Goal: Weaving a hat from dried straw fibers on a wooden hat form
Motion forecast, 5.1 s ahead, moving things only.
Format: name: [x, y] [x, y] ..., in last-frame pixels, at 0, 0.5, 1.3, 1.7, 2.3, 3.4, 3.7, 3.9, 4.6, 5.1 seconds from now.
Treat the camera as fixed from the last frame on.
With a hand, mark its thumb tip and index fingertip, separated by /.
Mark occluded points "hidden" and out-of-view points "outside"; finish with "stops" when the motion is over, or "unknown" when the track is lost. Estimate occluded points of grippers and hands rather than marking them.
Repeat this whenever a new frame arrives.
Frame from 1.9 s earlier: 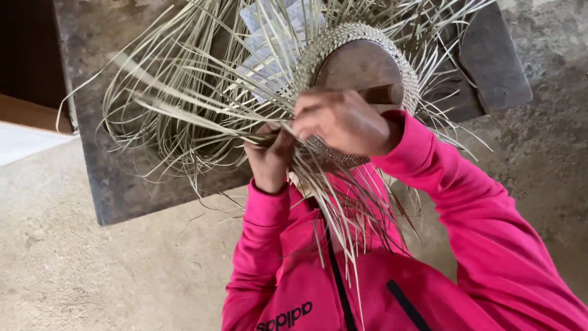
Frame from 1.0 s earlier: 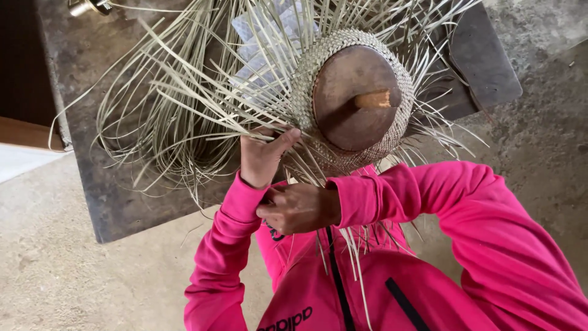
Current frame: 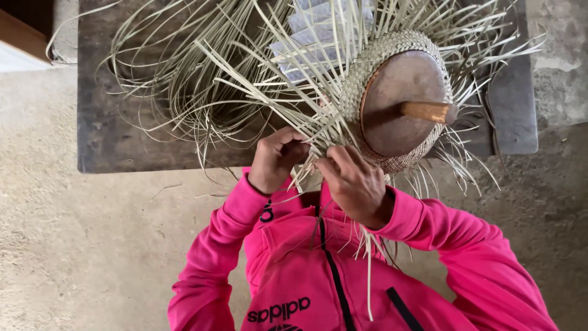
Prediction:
left hand: [309, 148]/[310, 143] [314, 141]/[317, 145] [315, 142]/[315, 159] [315, 144]/[315, 155] [313, 135]/[312, 131] [316, 143]/[319, 144] [317, 135]/[319, 143] [319, 141]/[316, 147] [317, 134]/[320, 146] [322, 133]/[323, 145]
right hand: [329, 163]/[326, 170] [350, 159]/[351, 155] [317, 150]/[321, 127] [307, 146]/[313, 131] [324, 155]/[321, 151] [316, 148]/[318, 143] [316, 146]/[322, 146] [295, 127]/[312, 124] [318, 125]/[325, 117] [321, 143]/[322, 141]

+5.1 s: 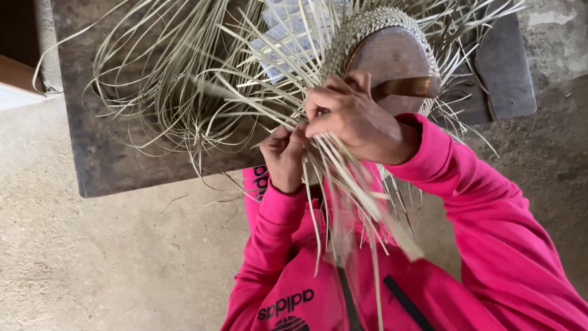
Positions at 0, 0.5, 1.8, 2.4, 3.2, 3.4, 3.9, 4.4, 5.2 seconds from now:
left hand: [308, 125]/[311, 138] [303, 124]/[310, 132] [305, 125]/[307, 121] [303, 119]/[302, 125] [306, 115]/[311, 115] [312, 111]/[315, 116] [312, 109]/[315, 113] [311, 109]/[312, 108] [318, 104]/[317, 109]
right hand: [307, 136]/[308, 134] [296, 114]/[310, 106] [297, 110]/[300, 113] [321, 119]/[312, 119] [312, 118]/[311, 112] [314, 113]/[316, 111] [310, 106]/[312, 101] [315, 107]/[317, 107] [312, 93]/[324, 95]

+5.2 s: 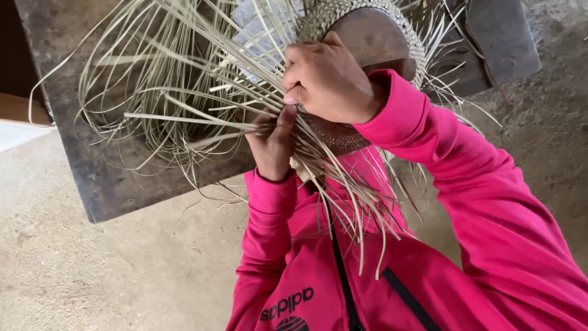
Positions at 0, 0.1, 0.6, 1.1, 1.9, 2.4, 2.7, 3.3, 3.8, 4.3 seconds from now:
partly woven straw hat on wooden form: [358, 70] [357, 70] [359, 68] [361, 69] [359, 70] [358, 76] [352, 78] [347, 82] [333, 84] [333, 83]
left hand: [291, 107]/[292, 112] [292, 107]/[291, 117] [293, 105]/[295, 110] [294, 103]/[298, 108] [304, 102]/[300, 103] [292, 111]/[280, 98] [305, 117]/[296, 120] [274, 151]/[271, 148] [285, 153]/[292, 151] [280, 154]/[286, 165]
right hand: [284, 96]/[297, 97] [285, 93]/[300, 100] [273, 86]/[277, 87] [288, 95]/[289, 95] [291, 102]/[294, 99] [265, 191]/[266, 190] [271, 191]/[277, 193] [273, 194]/[275, 194] [297, 190]/[291, 188] [302, 148]/[286, 130]

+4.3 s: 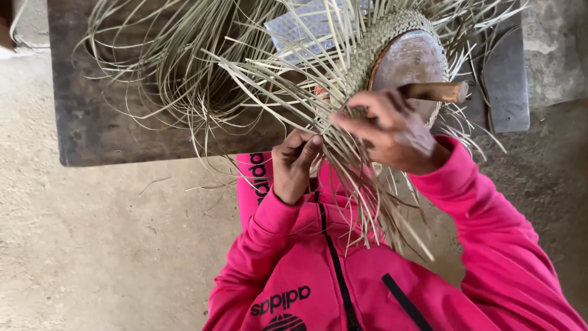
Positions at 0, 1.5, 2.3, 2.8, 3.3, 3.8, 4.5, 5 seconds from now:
partly woven straw hat on wooden form: [397, 83] [398, 86] [398, 85] [400, 86] [402, 85] [406, 88] [409, 88] [404, 86]
left hand: [321, 138]/[323, 150] [317, 139]/[320, 133] [319, 130]/[316, 134] [321, 131]/[304, 152] [320, 129]/[321, 131] [325, 129]/[322, 123] [330, 130]/[330, 125] [330, 119]/[330, 121]
right hand: [343, 137]/[335, 116] [315, 122]/[313, 111] [302, 115]/[312, 106] [318, 124]/[327, 97] [339, 122]/[328, 132] [315, 111]/[321, 101] [318, 115]/[324, 98] [327, 105]/[327, 107]

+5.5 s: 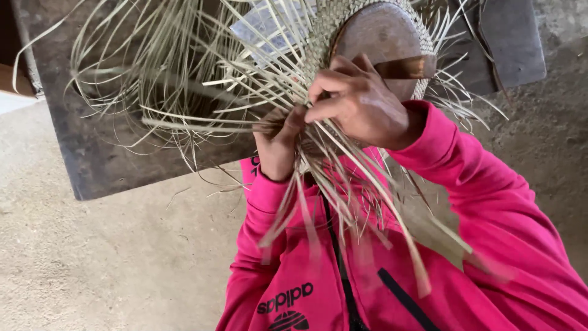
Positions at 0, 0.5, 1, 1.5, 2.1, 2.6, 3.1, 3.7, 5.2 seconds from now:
partly woven straw hat on wooden form: [369, 66] [370, 66] [371, 67] [376, 64] [379, 66] [381, 65] [371, 66] [374, 64] [365, 67]
left hand: [302, 109]/[298, 126] [299, 115]/[297, 115] [302, 104]/[303, 117] [307, 105]/[309, 107] [303, 101]/[297, 99] [310, 97]/[309, 96] [310, 91]/[306, 105] [315, 95]/[308, 95] [280, 125]/[284, 119]
right hand: [308, 110]/[305, 116] [298, 113]/[301, 104] [319, 94]/[303, 96] [292, 92]/[300, 83] [296, 96]/[304, 92] [305, 84]/[309, 87] [352, 156]/[344, 160] [308, 97]/[320, 94] [263, 192]/[263, 189]

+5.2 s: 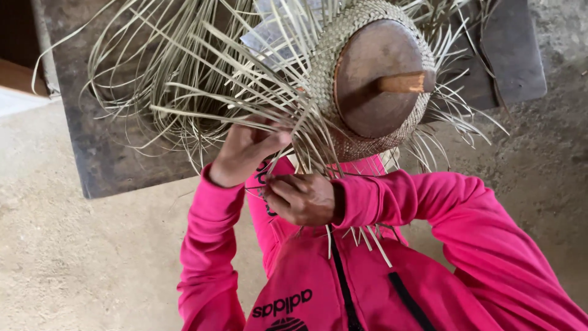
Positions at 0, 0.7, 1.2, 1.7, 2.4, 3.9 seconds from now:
partly woven straw hat on wooden form: [371, 81] [371, 82] [373, 81] [371, 80] [359, 85] [355, 88]
left hand: [287, 134]/[291, 128] [289, 138]/[287, 137] [295, 148]/[288, 130] [295, 136]/[295, 137] [293, 139]/[296, 140] [285, 132]/[281, 130]
right hand: [269, 197]/[269, 195] [278, 201]/[274, 197] [277, 201]/[276, 198] [335, 175]/[324, 172] [335, 149]/[333, 110] [299, 154]/[295, 151]

